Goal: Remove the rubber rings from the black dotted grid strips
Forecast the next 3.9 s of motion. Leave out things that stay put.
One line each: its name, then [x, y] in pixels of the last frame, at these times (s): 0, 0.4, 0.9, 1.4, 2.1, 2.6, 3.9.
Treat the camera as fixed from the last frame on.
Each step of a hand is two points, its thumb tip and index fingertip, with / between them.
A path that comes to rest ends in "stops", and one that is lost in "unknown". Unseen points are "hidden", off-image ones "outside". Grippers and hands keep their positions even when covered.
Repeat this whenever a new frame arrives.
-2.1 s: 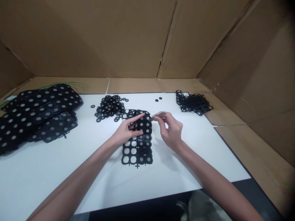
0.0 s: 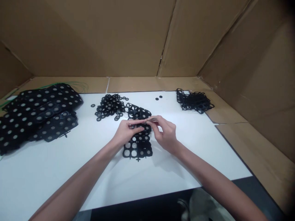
slim metal cutting tool: [152, 119] [149, 120] [154, 117] [162, 115] [156, 116] [149, 120] [158, 117]
right hand: [151, 123]/[147, 122] [149, 123]/[144, 124] [154, 121]/[150, 120] [160, 118]/[157, 116] [156, 119]/[153, 118] [149, 123]/[144, 123] [158, 121]/[156, 119]

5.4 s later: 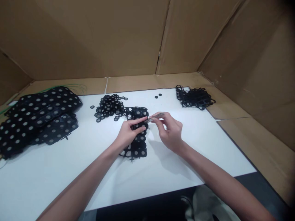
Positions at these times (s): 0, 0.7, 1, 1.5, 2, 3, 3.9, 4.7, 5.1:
slim metal cutting tool: [155, 117] [152, 118] [148, 119] [159, 112] [162, 109] [154, 117] [155, 115] [154, 116] [149, 118]
right hand: [155, 120]/[152, 120] [152, 120]/[149, 121] [149, 121]/[146, 122] [158, 114]/[156, 114] [165, 109]/[164, 110] [155, 119]/[152, 119] [154, 118]/[152, 118] [154, 119]/[150, 119] [150, 120]/[146, 120]

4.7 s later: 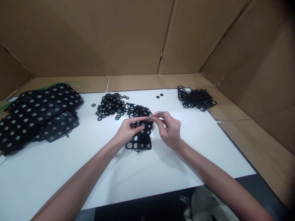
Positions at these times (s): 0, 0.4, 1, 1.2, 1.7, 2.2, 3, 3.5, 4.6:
black perforated rubber grid strip: [140, 128] [139, 128] [137, 127] [137, 127] [138, 127] [138, 128] [141, 127] [144, 118] [141, 124]
slim metal cutting tool: [156, 115] [151, 117] [164, 115] [160, 117] [160, 116] [159, 116] [160, 112] [169, 106] [158, 115]
left hand: [145, 127]/[148, 118] [144, 127]/[147, 118] [143, 125]/[143, 118] [144, 124]/[144, 120] [147, 126]/[147, 118] [147, 127]/[148, 117] [146, 129]/[146, 116] [144, 124]/[145, 112] [145, 127]/[146, 119]
right hand: [156, 119]/[152, 119] [152, 120]/[148, 120] [163, 118]/[162, 115] [161, 119]/[159, 117] [159, 119]/[157, 118] [158, 119]/[156, 119] [160, 115]/[157, 114] [170, 105]/[170, 106] [158, 119]/[156, 118]

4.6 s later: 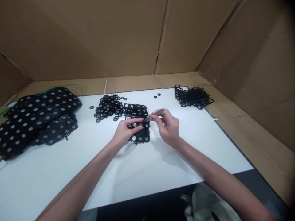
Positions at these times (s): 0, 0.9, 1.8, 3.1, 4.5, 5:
slim metal cutting tool: [154, 115] [153, 115] [161, 111] [154, 116] [150, 117] [155, 115]
right hand: [154, 118]/[153, 118] [152, 118]/[151, 118] [163, 111]/[162, 112] [154, 118]/[153, 119] [150, 120]/[146, 120] [155, 117]/[152, 117]

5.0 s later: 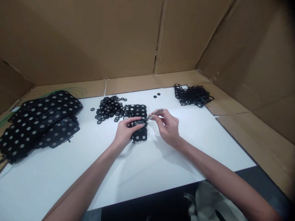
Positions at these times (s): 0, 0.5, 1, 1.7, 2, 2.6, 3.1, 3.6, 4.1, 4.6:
slim metal cutting tool: [155, 115] [158, 114] [155, 115] [151, 118] [151, 119] [161, 113] [157, 117] stops
left hand: [143, 125]/[142, 118] [143, 125]/[142, 118] [144, 126]/[144, 118] [145, 128]/[145, 119] [146, 129]/[147, 120] [143, 133]/[144, 116] [142, 128]/[141, 121] [144, 130]/[143, 121] [144, 129]/[144, 123] [145, 130]/[144, 124]
right hand: [155, 117]/[152, 117] [158, 116]/[157, 116] [155, 117]/[153, 118] [152, 121]/[148, 121] [152, 121]/[149, 122] [162, 115]/[162, 113] [158, 118]/[158, 117] [157, 120]/[156, 118] [154, 122]/[157, 116] [154, 122]/[158, 114]

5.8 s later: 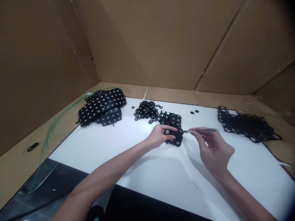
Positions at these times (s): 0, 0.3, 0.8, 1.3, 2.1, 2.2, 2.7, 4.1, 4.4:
slim metal cutting tool: [199, 131] [202, 131] [197, 130] [195, 130] [205, 128] [202, 128] [199, 130] [209, 128] [200, 126]
right hand: [194, 134]/[196, 131] [195, 134]/[198, 132] [194, 134]/[194, 132] [192, 133]/[192, 132] [200, 131]/[200, 130] [200, 130]/[200, 130] [196, 133]/[196, 133] [206, 131]/[204, 129] [198, 130]/[196, 132]

